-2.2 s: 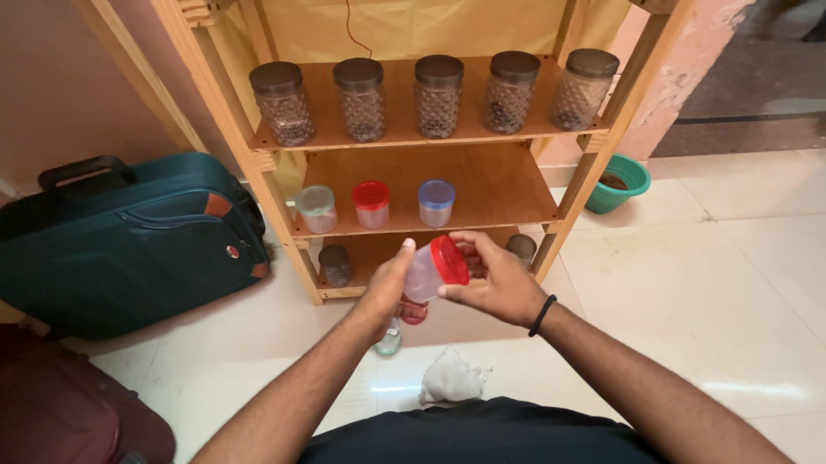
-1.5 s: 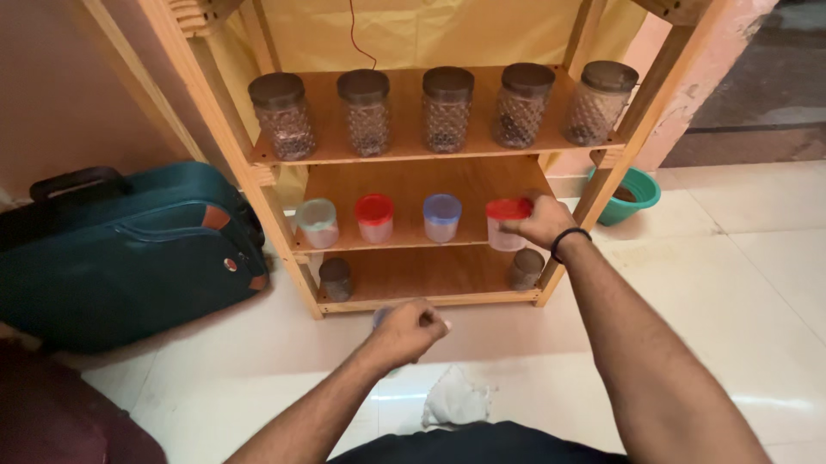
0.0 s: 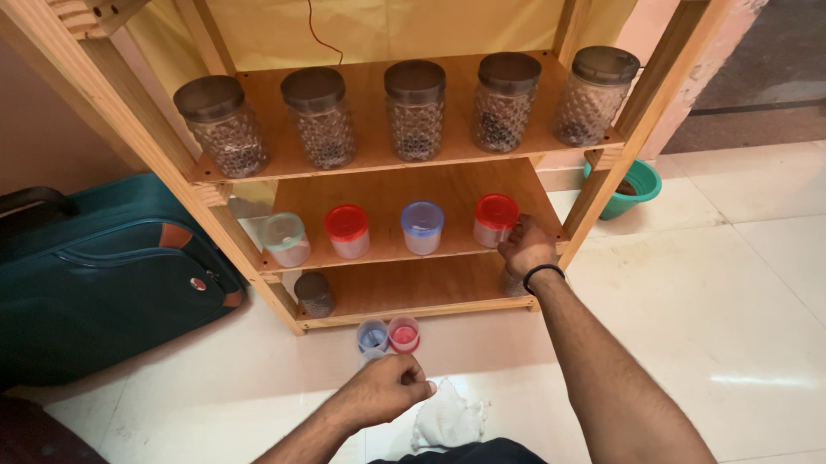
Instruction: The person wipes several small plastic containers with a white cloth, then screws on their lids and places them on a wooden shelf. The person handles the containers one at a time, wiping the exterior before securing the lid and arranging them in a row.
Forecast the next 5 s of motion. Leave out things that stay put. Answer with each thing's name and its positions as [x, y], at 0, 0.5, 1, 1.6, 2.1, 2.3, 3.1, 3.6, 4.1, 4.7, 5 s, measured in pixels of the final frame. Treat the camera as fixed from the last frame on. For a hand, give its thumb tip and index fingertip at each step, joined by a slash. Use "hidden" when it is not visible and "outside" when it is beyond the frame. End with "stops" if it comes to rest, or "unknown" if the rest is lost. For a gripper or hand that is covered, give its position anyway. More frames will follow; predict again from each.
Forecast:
small clear plastic container: hidden hidden hidden hidden hidden hidden [372, 371] [368, 367] [399, 348] [403, 348] [416, 358]
left hand: [433, 388]/[415, 394] [431, 389]/[414, 397] [430, 390]/[410, 396] [424, 385]/[405, 389] [421, 386]/[401, 389] [421, 385]/[402, 385] [352, 401]/[362, 378] [360, 399]/[365, 386] [390, 363]/[391, 360] [379, 383]/[371, 383] [379, 385]/[371, 386]
right hand: [502, 246]/[518, 217] [509, 246]/[517, 220] [508, 245]/[515, 221] [505, 253]/[509, 246] [499, 251]/[506, 250] [507, 262]/[506, 258] [499, 321]/[499, 317] [453, 335]/[456, 336] [402, 367]/[407, 339] [418, 371]/[413, 332] [432, 375]/[421, 343]

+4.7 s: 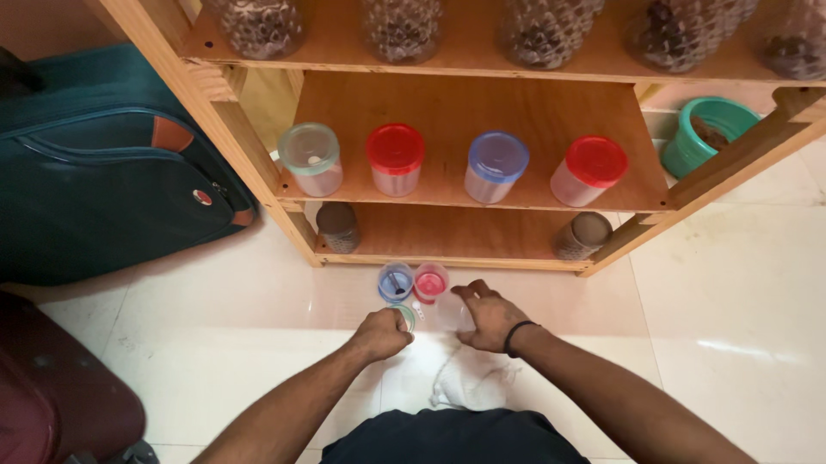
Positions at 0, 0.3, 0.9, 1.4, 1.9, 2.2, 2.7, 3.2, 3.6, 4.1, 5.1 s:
small clear plastic container: [452, 312] [463, 322] [482, 325] [442, 315] [430, 293] [428, 279] [521, 302] [467, 339] [498, 339] [494, 348] [488, 352]
white cloth: [472, 380] [472, 380] [472, 380] [472, 380] [462, 375] [471, 314] [517, 362] [467, 360] [483, 393] [478, 388] [484, 336]
left hand: [411, 338]/[401, 337] [411, 340]/[400, 339] [414, 344]/[402, 343] [447, 344]/[436, 295] [446, 320]/[419, 268] [447, 306]/[425, 262] [557, 328]/[526, 235] [481, 288]/[483, 316] [484, 288]/[495, 272] [505, 313]/[499, 285] [484, 306]/[491, 293]
right hand: [461, 336]/[458, 289] [473, 340]/[463, 301] [501, 330]/[469, 303] [468, 296]/[444, 318] [479, 415]/[469, 400] [488, 315]/[485, 285] [547, 368]/[519, 352] outside/[499, 398] [458, 429]/[458, 383] [476, 414]/[463, 381] [489, 416]/[479, 384]

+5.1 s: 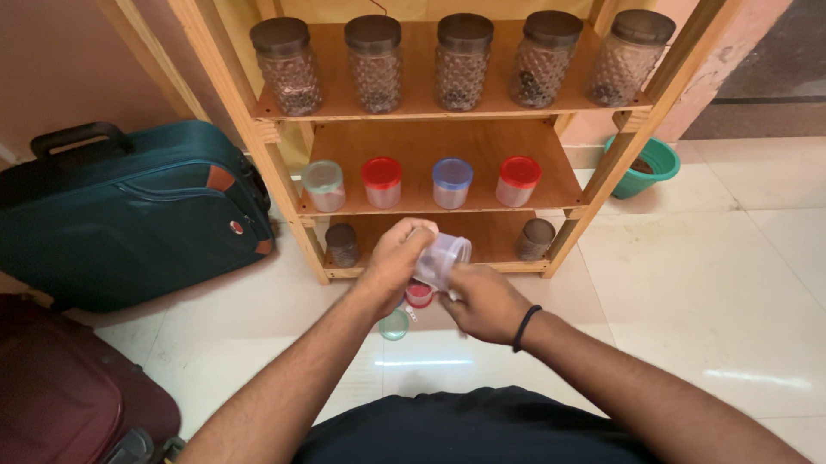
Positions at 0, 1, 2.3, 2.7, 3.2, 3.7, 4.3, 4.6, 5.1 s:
small clear plastic container: [440, 260] [442, 252] [443, 235] [441, 242] [415, 240] [397, 235] [390, 240] [389, 257] [392, 266]
white cloth: [443, 266] [440, 257] [459, 290] [440, 246] [472, 260] [463, 337] [496, 350] stops
left hand: [432, 228]/[440, 228] [433, 229]/[437, 244] [434, 230]/[437, 201] [422, 216]/[438, 217] [411, 234]/[400, 212] [408, 241]/[370, 234] [401, 264]/[376, 228] [397, 281]/[376, 244] [397, 289]/[379, 251]
right hand: [442, 295]/[437, 282] [447, 290]/[430, 263] [444, 285]/[430, 271] [465, 277]/[432, 253] [460, 259]/[449, 252] [475, 323]/[460, 320] [427, 326]/[413, 312] [419, 326]/[405, 312] [426, 324]/[421, 321]

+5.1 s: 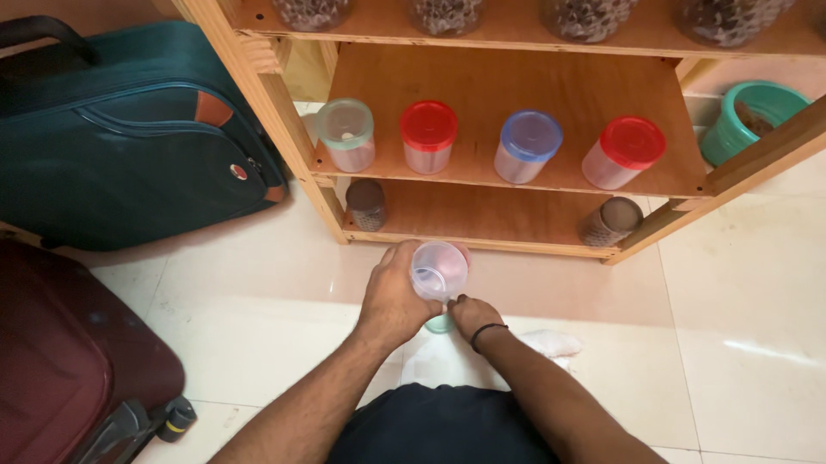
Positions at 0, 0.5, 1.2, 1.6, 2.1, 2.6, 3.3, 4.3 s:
small clear plastic container: [438, 272] [428, 285] [427, 278] [445, 266] [454, 258] [525, 281] [523, 271] [517, 314]
translucent green lid: [439, 322] [439, 322] [439, 322] [452, 328] [520, 275] [581, 308] outside outside
tiny white plastic spoon: hidden [459, 293] [433, 282] [456, 276] [454, 288] [511, 317] [491, 291] [505, 300]
left hand: [442, 305]/[422, 248] [425, 326]/[410, 268] [428, 310]/[414, 258] [450, 301]/[428, 243] [465, 274]/[459, 236] [505, 292]/[521, 246] [505, 266]/[505, 233] [517, 266]/[534, 277]
right hand: [463, 316]/[456, 310] [470, 290]/[468, 291] [462, 311]/[454, 304] [452, 352]/[453, 350] [530, 233]/[529, 243] [579, 203]/[560, 228] [613, 360]/[646, 235] [569, 390]/[553, 339]

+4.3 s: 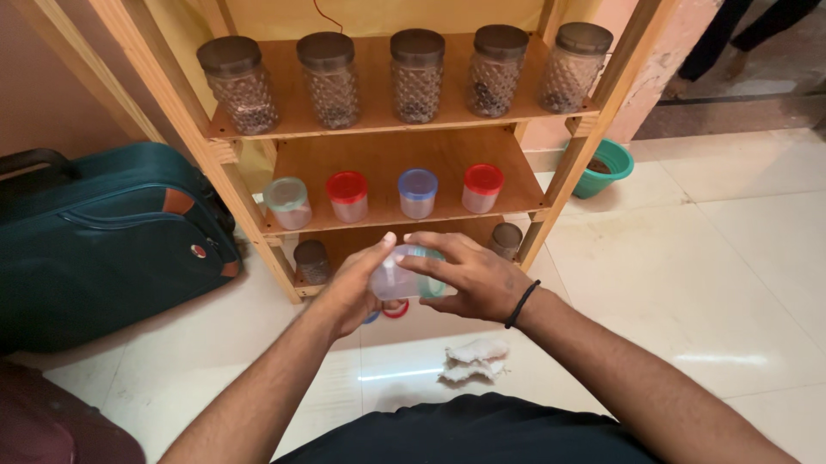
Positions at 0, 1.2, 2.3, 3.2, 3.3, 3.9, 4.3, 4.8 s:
small clear plastic container: [398, 273] [395, 261] [393, 257] [392, 259] [390, 262] [394, 265] [397, 253] [395, 251]
translucent green lid: [432, 273] [424, 267] [424, 263] [417, 270] [418, 273] [421, 270] [426, 256] [427, 250]
tiny white plastic spoon: [390, 267] [389, 260] [381, 260] hidden hidden hidden [394, 238] [386, 249]
left hand: [386, 238]/[407, 251] [387, 231]/[397, 234] [377, 233]/[390, 235] [368, 231]/[394, 247] [375, 225]/[402, 246] [381, 233]/[399, 244] [370, 229]/[393, 242] [376, 230]/[384, 226]
right hand: [429, 305]/[400, 261] [413, 294]/[406, 241] [412, 289]/[410, 232] [422, 296]/[401, 259] [429, 293]/[398, 266] [426, 298]/[401, 262] [422, 290]/[410, 240] [417, 281]/[417, 223]

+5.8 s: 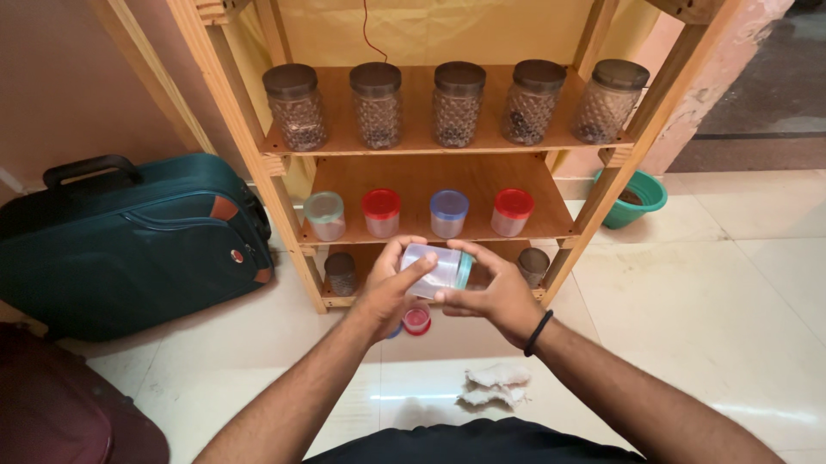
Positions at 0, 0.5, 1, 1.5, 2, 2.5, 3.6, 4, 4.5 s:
small clear plastic container: [430, 271] [432, 279] [426, 277] [418, 289] [420, 281] [428, 280] [558, 208] [556, 203] [559, 211]
translucent green lid: [463, 272] [457, 282] [455, 276] [446, 293] [449, 284] [455, 279] [565, 197] stops
tiny white plastic spoon: [423, 286] [433, 278] [427, 285] [419, 301] [424, 294] [429, 286] hidden hidden [553, 223]
left hand: [428, 257]/[425, 245] [423, 245]/[438, 252] [427, 256]/[431, 256] [412, 248]/[436, 268] [409, 248]/[426, 261] [412, 249]/[432, 264] [447, 324]/[433, 325] [445, 325]/[432, 320] [446, 345]/[428, 343]
right hand: [443, 298]/[445, 247] [441, 317]/[440, 254] [445, 297]/[442, 247] [448, 327]/[424, 288] [446, 320]/[426, 275] [444, 314]/[445, 243] [556, 216]/[569, 195] [557, 213]/[575, 191] [560, 311]/[563, 318]

